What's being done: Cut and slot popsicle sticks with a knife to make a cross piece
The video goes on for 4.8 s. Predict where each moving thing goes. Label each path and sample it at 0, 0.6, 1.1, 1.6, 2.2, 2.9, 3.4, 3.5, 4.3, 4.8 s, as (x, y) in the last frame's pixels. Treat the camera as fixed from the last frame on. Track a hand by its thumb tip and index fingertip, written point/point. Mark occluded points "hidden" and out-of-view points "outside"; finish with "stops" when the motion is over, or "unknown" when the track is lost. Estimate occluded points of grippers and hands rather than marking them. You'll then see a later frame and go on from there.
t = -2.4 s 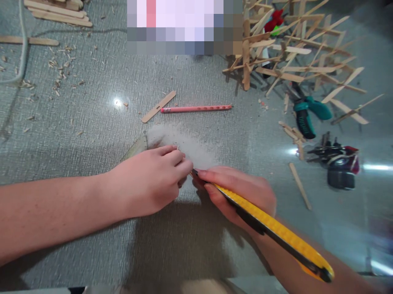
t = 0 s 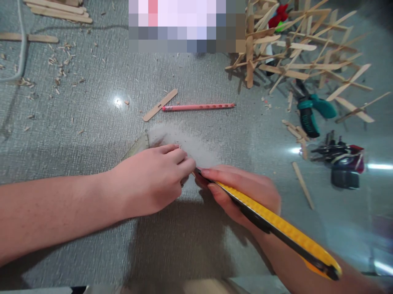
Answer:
yellow utility knife: (271, 222) (272, 227) (271, 229) (279, 224) (270, 234) (277, 233) (270, 229) (270, 234) (273, 233) (269, 229)
left hand: (184, 177)/(179, 179) (183, 178)/(179, 179) (183, 178)/(179, 177) (186, 178)/(180, 180) (187, 185)/(181, 175) stops
right hand: (208, 185)/(198, 178) (208, 184)/(198, 178) (211, 188)/(198, 180) (214, 183)/(204, 180) (207, 183)/(199, 178) (213, 182)/(206, 175) (209, 180)/(201, 178) stops

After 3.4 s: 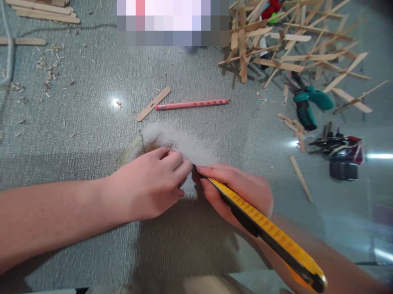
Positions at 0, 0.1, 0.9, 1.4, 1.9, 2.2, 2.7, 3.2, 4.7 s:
yellow utility knife: (260, 225) (259, 231) (263, 229) (260, 226) (263, 228) (335, 200) (247, 138) stops
notched popsicle stick: hidden hidden hidden hidden hidden (190, 175) (179, 130) (125, 149) (144, 128)
plain popsicle stick: (301, 179) (301, 179) (301, 179) (301, 179) (301, 179) (301, 179) (301, 179) (301, 179) (159, 168)
left hand: (184, 184)/(177, 179) (185, 184)/(178, 178) (182, 187)/(178, 181) (182, 184)/(176, 180) (185, 186)/(173, 179) (179, 168)/(171, 169) (159, 136)/(168, 134) (113, 164)/(119, 155) (147, 150)/(148, 127)
right hand: (203, 178)/(194, 177) (202, 178)/(193, 177) (206, 182)/(196, 177) (204, 177)/(195, 176) (205, 182)/(196, 179) (247, 159)/(231, 159) (229, 134)/(233, 129) unknown

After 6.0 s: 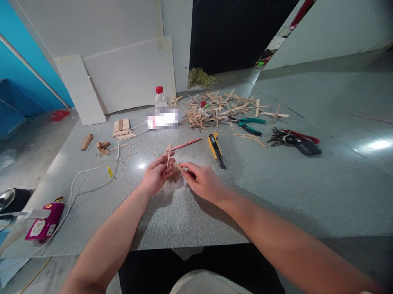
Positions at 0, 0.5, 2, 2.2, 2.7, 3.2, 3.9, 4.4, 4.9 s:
notched popsicle stick: (169, 156) (174, 159) (176, 159) (178, 159) (180, 161) (180, 161) (176, 167) (178, 172) (182, 174)
plain popsicle stick: (180, 167) (182, 166) (181, 169) (183, 169) (185, 169) (185, 170) (188, 173) (192, 171) (195, 167)
left hand: (171, 166)/(175, 155) (177, 164)/(176, 161) (179, 168)/(178, 165) (181, 168)/(180, 165) (181, 170)/(181, 167) (179, 173)/(183, 168) (170, 172)/(176, 160) (175, 168)/(174, 160) (179, 169)/(178, 164)
right hand: (183, 172)/(178, 169) (185, 171)/(179, 167) (183, 173)/(177, 168) (184, 172)/(177, 169) (186, 172)/(180, 174) (186, 172)/(181, 176) (191, 176)/(189, 183) (192, 175)/(189, 177) (196, 169)/(196, 171)

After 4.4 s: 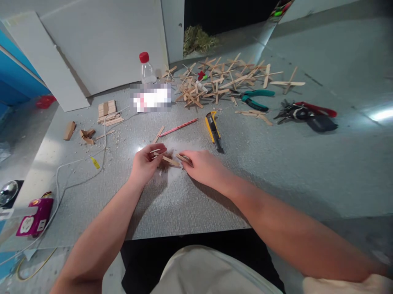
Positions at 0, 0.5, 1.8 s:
notched popsicle stick: (169, 160) (173, 162) (180, 167)
plain popsicle stick: (184, 158) (187, 153) (199, 160)
left hand: (164, 156)/(164, 148) (168, 158)/(168, 151) (173, 165)/(177, 167)
right hand: (184, 162)/(181, 164) (188, 155)/(189, 157) unknown

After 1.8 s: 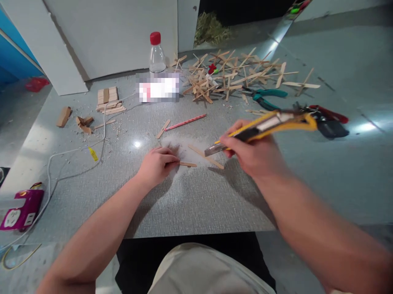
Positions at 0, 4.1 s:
left hand: (178, 162)/(181, 164) (181, 172)/(177, 177)

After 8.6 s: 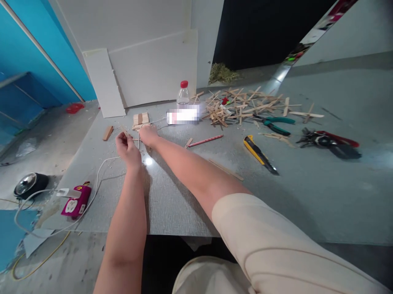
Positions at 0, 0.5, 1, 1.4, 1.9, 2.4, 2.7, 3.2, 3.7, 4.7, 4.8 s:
notched popsicle stick: (127, 134) (153, 138) (200, 159) (200, 160) (202, 160) (203, 160) (204, 160) stops
plain popsicle stick: (160, 139) (172, 139) (212, 162) (209, 164) (210, 165) stops
left hand: (127, 134)/(127, 134) (161, 139)/(157, 141) (207, 166)/(204, 163) (205, 167)/(204, 162) (209, 165)/(205, 162) (208, 165)/(207, 163) (207, 165)/(210, 164) (209, 164)/(213, 164) (209, 164)/(212, 166) (207, 164)/(209, 159) (207, 164)/(209, 159)

